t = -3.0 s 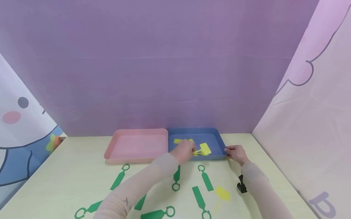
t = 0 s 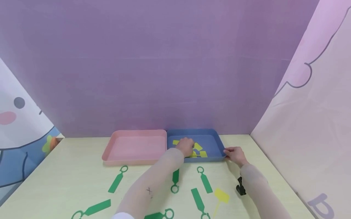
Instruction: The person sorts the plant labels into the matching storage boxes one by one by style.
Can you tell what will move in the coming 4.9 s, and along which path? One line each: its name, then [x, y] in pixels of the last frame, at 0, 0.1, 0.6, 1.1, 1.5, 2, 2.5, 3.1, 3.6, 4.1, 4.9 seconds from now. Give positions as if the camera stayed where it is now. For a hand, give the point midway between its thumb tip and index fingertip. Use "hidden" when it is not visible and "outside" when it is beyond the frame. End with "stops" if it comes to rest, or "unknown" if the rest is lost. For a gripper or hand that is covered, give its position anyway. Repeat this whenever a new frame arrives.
yellow T-shaped plant label: [222, 196] [222, 196] [222, 196] [222, 196] [222, 196] [222, 197] [222, 196] [233, 218] hidden hidden hidden
left hand: [192, 148] [193, 147] [197, 164] [209, 200] outside outside [215, 212] [214, 212] outside outside outside

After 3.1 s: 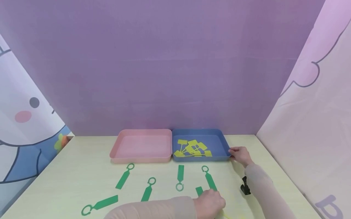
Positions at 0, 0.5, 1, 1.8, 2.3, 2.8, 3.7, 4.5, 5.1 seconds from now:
yellow T-shaped plant label: [237, 217] hidden hidden hidden [238, 212] [224, 184] [208, 149] stops
left hand: [218, 210] outside outside outside [220, 207] [207, 183] [195, 153] [197, 152] [199, 152]

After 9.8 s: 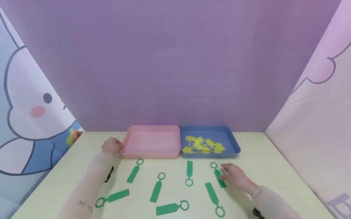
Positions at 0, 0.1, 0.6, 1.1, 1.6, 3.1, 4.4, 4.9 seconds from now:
green ring-top plant label: [219, 176] [219, 176] [218, 176] [217, 178] [218, 178] [197, 156] [171, 146] [167, 144]
right hand: [219, 173] [218, 175] [217, 178] [216, 182] [215, 182] [193, 159] [170, 152] [164, 148]

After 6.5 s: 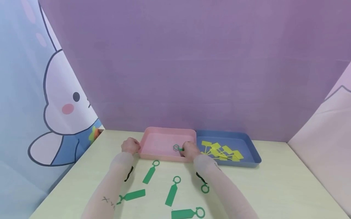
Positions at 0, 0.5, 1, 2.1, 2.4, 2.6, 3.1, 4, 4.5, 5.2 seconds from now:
right hand: [180, 154] [181, 154] [181, 154] [180, 150] [182, 149] [184, 149] [192, 151] [216, 173] [227, 198] [226, 205]

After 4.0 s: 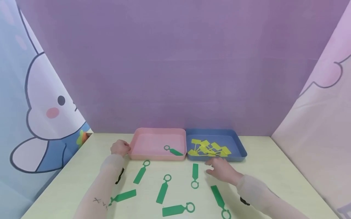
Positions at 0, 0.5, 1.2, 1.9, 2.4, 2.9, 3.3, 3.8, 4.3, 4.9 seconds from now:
green ring-top plant label: [219, 200] [219, 200] [221, 200] [220, 199] [220, 197] [217, 192] [210, 176] [194, 161] [178, 152] [170, 147]
right hand: [205, 169] [215, 192] [215, 199] [215, 201] [214, 200] [210, 194] [203, 179] [188, 165] [173, 156] [165, 151]

